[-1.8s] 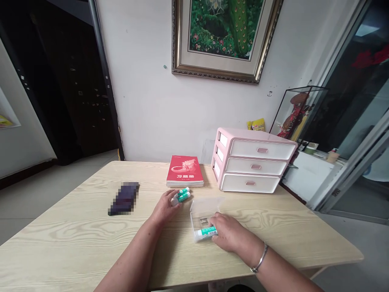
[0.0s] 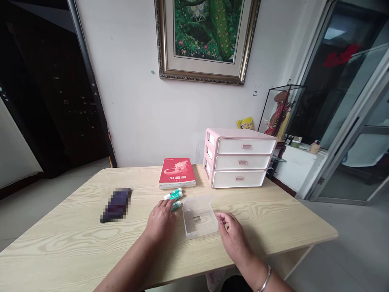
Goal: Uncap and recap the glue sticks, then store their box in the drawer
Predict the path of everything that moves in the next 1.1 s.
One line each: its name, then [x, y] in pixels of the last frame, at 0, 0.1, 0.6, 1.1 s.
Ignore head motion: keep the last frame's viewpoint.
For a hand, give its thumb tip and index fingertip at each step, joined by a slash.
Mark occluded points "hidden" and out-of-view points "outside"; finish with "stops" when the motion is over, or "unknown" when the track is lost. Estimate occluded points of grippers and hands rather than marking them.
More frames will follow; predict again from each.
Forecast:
clear plastic box: [199, 219] [200, 219] [204, 223] [223, 222]
left hand: [172, 214]/[178, 202] [178, 218]/[184, 199] [192, 240]/[195, 227] [203, 223]/[206, 210]
right hand: [220, 219]/[216, 215] [221, 218]/[218, 213] [219, 223]/[215, 211] [240, 212]/[231, 205]

